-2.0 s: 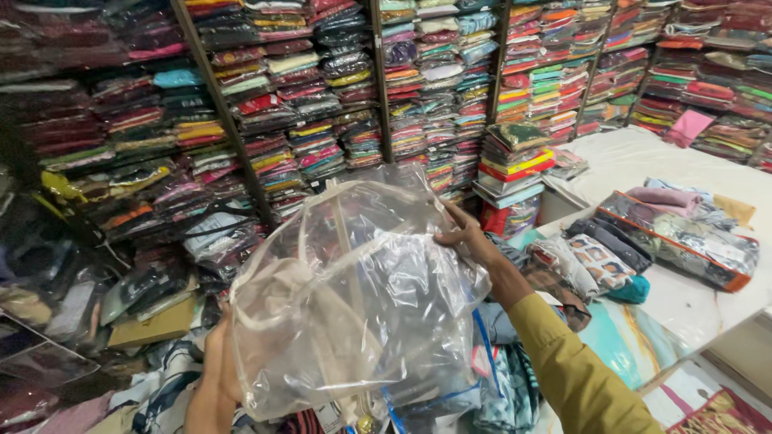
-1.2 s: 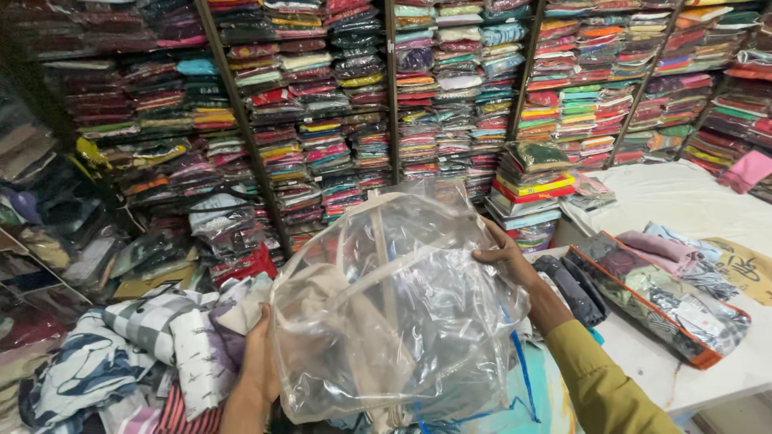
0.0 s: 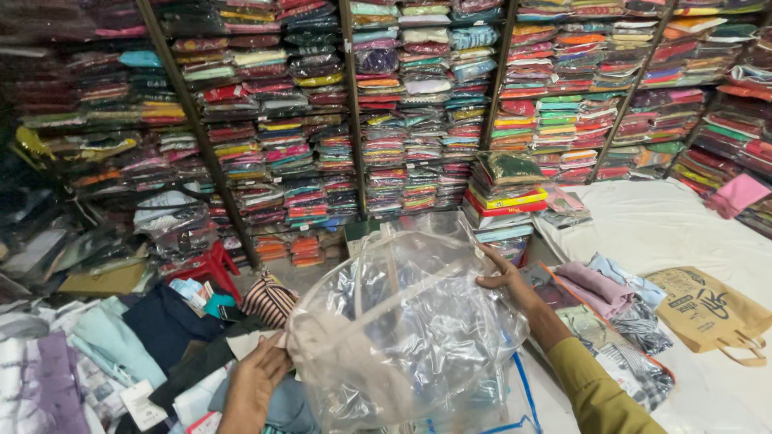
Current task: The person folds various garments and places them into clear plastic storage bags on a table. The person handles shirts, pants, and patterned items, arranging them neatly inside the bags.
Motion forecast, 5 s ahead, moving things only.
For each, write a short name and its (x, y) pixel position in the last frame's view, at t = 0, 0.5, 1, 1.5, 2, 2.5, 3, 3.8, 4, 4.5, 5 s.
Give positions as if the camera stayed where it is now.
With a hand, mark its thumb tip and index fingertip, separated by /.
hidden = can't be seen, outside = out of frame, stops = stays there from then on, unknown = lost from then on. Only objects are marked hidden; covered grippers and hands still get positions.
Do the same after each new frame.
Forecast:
clear plastic storage bag with cream trim: (407, 323) (480, 322) (535, 307) (612, 236) (606, 247) (595, 267) (631, 258) (740, 329) (740, 329) (740, 329) (608, 298)
cream garment: (344, 368) (319, 345) (303, 346) stops
pink rolled garment: (594, 286) (594, 286) (594, 286) (594, 286) (594, 286) (594, 286) (607, 271) (535, 260) (494, 278) (544, 276) (569, 373)
left hand: (261, 339)/(281, 335) (234, 348)/(238, 338) (301, 338)/(270, 322) (500, 275)/(450, 248) (495, 311)/(504, 299) (474, 333)/(485, 333) (503, 315)/(510, 317) (551, 286)/(497, 248) (510, 275)/(471, 262) (563, 264)/(532, 238) (486, 317)/(490, 297)
right hand: (479, 282)/(476, 246) (535, 288)/(541, 296) (612, 263)/(596, 269) (628, 215)/(622, 217) (594, 225)/(590, 221) (616, 286)/(634, 272) (616, 262)/(629, 262) (589, 265)/(578, 250) (550, 316)/(542, 275) (572, 281)/(556, 260) (579, 364)/(553, 333)

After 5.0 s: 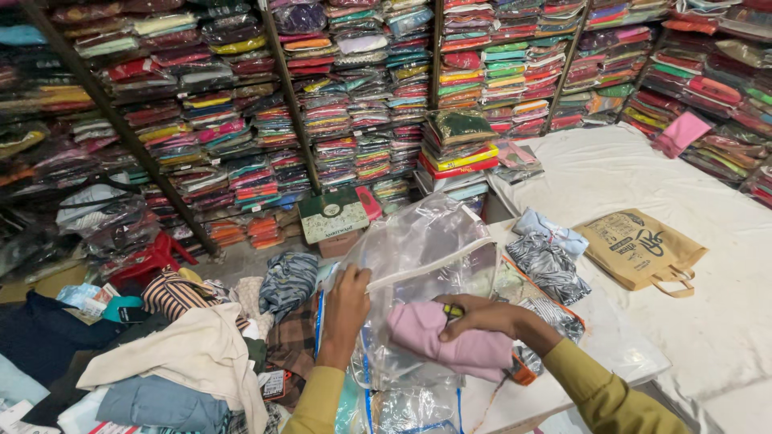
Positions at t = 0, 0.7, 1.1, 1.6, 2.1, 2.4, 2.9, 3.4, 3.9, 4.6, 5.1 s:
clear plastic storage bag with cream trim: (416, 271) (407, 286) (375, 302) (386, 296) (405, 285) (415, 267) (410, 255) (410, 252) (412, 263) (373, 310) (386, 313)
pink rolled garment: (449, 340) (399, 284) (437, 254) (431, 256) (443, 267) stops
light blue rolled shirt: (551, 233) (551, 233) (551, 233) (551, 233) (551, 233) (549, 208) (546, 220) (545, 220) (537, 220) (394, 288) (413, 276)
left hand: (367, 292)/(370, 271) (361, 348)/(337, 316) (330, 375)/(319, 346) (334, 372)/(317, 345) (375, 358)/(362, 309) (417, 320)/(423, 290) (406, 308)/(403, 288) (404, 315)/(407, 284) (411, 294)/(416, 268) (394, 317)/(405, 289) (344, 368)/(366, 331)
right hand: (447, 333)/(434, 302) (396, 291)/(402, 253) (422, 253)/(413, 230) (423, 280)/(412, 262) (465, 321)/(456, 311) (547, 224)/(543, 214) (551, 229)/(570, 216) (545, 226)/(563, 209) (567, 222)/(553, 206) (407, 331)/(419, 301) (415, 321)/(403, 307)

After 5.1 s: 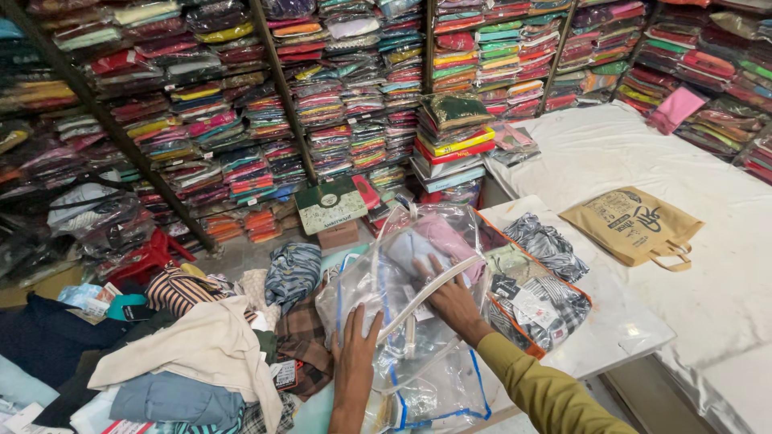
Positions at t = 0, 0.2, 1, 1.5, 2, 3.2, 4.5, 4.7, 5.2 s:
clear plastic storage bag with cream trim: (404, 289) (407, 285) (418, 272) (427, 280) (417, 266) (411, 291) (390, 282) (388, 282) (399, 294)
gray and white zebra-print shirt: (546, 247) (546, 247) (539, 240) (547, 206) (454, 327) (388, 276) stops
blue-gray geometric patterned shirt: (293, 271) (293, 271) (293, 271) (293, 271) (293, 271) (293, 271) (294, 262) (293, 263) (335, 235)
left hand: (358, 349)/(378, 312) (364, 362)/(379, 318) (425, 283)/(436, 255) (415, 299)/(425, 264) (377, 286)/(378, 268) (352, 365)/(344, 329) (307, 279)/(278, 275) (296, 277)/(276, 265) (332, 276)/(323, 250)
right hand: (425, 300)/(413, 287) (445, 312)/(435, 303) (541, 245)/(566, 239) (553, 233)/(558, 217) (473, 329)/(460, 305) (395, 318)/(380, 302) (355, 317)/(352, 290) (352, 316)/(349, 290) (361, 257)/(347, 258)

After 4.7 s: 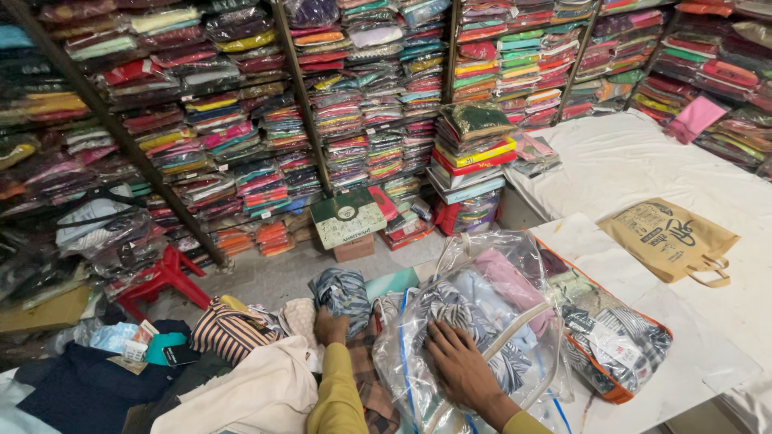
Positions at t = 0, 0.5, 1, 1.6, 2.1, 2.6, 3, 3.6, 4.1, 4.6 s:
clear plastic storage bag with cream trim: (473, 328) (504, 349) (504, 349) (504, 349) (504, 349) (504, 349) (504, 349) (513, 340) (511, 345) (474, 336)
blue-gray geometric patterned shirt: (341, 298) (415, 277) (504, 333) (535, 301) (532, 320) (547, 325) (598, 345) (622, 428) (465, 382) (426, 388)
left hand: (347, 313)/(323, 299) (413, 323)/(402, 294) (440, 362)/(466, 326) (511, 348)/(495, 325) (535, 373)/(518, 337) (494, 328)/(498, 324) (540, 346)/(551, 348) (479, 383)/(483, 354) (451, 403)/(429, 377) outside/(386, 391)
right hand: (434, 369)/(429, 338) (457, 306)/(432, 304) (510, 296)/(504, 264) (537, 359)/(509, 316) (520, 310)/(505, 306) (554, 321)/(572, 296) (601, 330)/(567, 327) (588, 404)/(565, 396) (434, 391)/(446, 333) (393, 371)/(414, 336)

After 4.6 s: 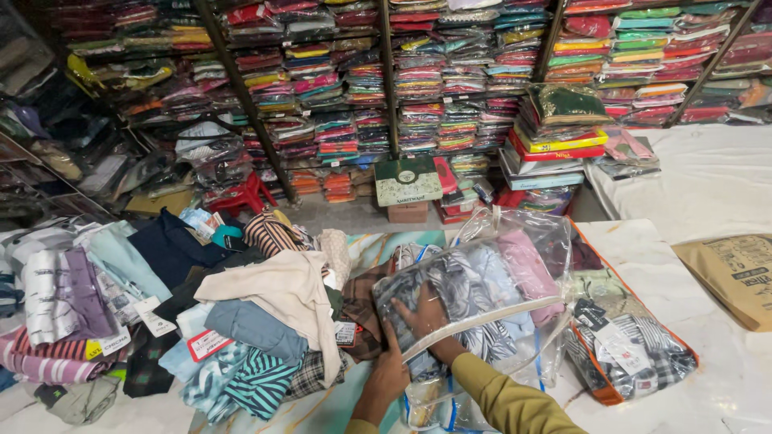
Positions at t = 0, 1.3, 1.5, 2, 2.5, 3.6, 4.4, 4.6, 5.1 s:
clear plastic storage bag with cream trim: (473, 295) (474, 304) (476, 306) (475, 327) stops
brown plaid shirt: (362, 311) (375, 307) (370, 280) (444, 257) (493, 282) (466, 276) (477, 285) (490, 308) (552, 330)
left hand: (403, 367)/(382, 318) (373, 279)/(376, 273) (372, 261)/(374, 250) (450, 297)/(449, 274) (468, 348)/(480, 313) (473, 315)/(471, 293) (450, 271)/(459, 269) (462, 286)/(483, 300) (502, 302)/(527, 309)
right hand: (394, 305)/(423, 284) (460, 305)/(463, 289) (463, 304)/(467, 290) (484, 241)/(454, 237) (534, 254)/(542, 242) (483, 301)/(470, 273) (494, 287)/(468, 285) (517, 305)/(493, 297) (563, 319)/(540, 305)

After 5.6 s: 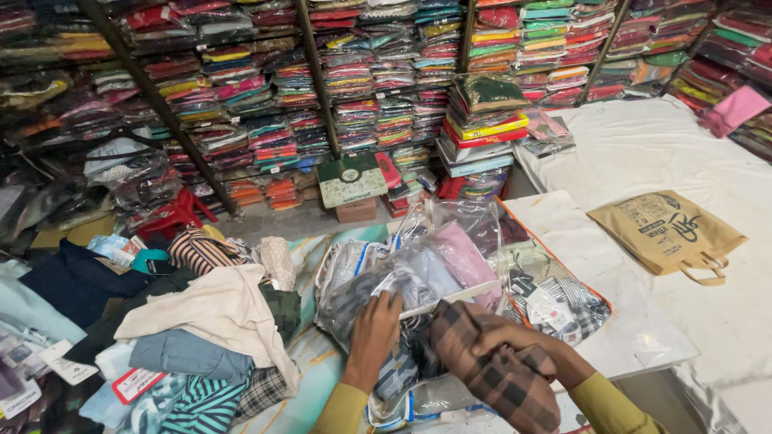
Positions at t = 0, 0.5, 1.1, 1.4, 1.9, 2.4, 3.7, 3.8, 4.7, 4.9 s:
clear plastic storage bag with cream trim: (416, 289) (423, 291) (402, 283) (406, 291) (411, 274) (447, 253) (455, 252) (455, 251) (448, 246) (448, 256)
brown plaid shirt: (495, 365) (415, 319) (369, 305) (375, 317) (430, 273) (436, 256) (439, 235) (439, 235) (435, 239) (435, 242)
left hand: (394, 320)/(399, 294) (383, 350)/(359, 303) (356, 347)/(318, 322) (362, 352)/(319, 321) (392, 321)/(365, 279) (415, 301)/(390, 264) (474, 263)/(479, 236) (475, 257)/(479, 232) (470, 267)/(468, 260) (467, 278)/(463, 276)
right hand: (478, 345)/(458, 331) (392, 301)/(411, 287) (353, 298)/(354, 276) (353, 296)/(364, 289) (404, 249)/(413, 239) (422, 258)/(429, 215) (481, 256)/(493, 236) (488, 252)/(495, 238) (549, 241)/(527, 249) (538, 240)/(528, 234)

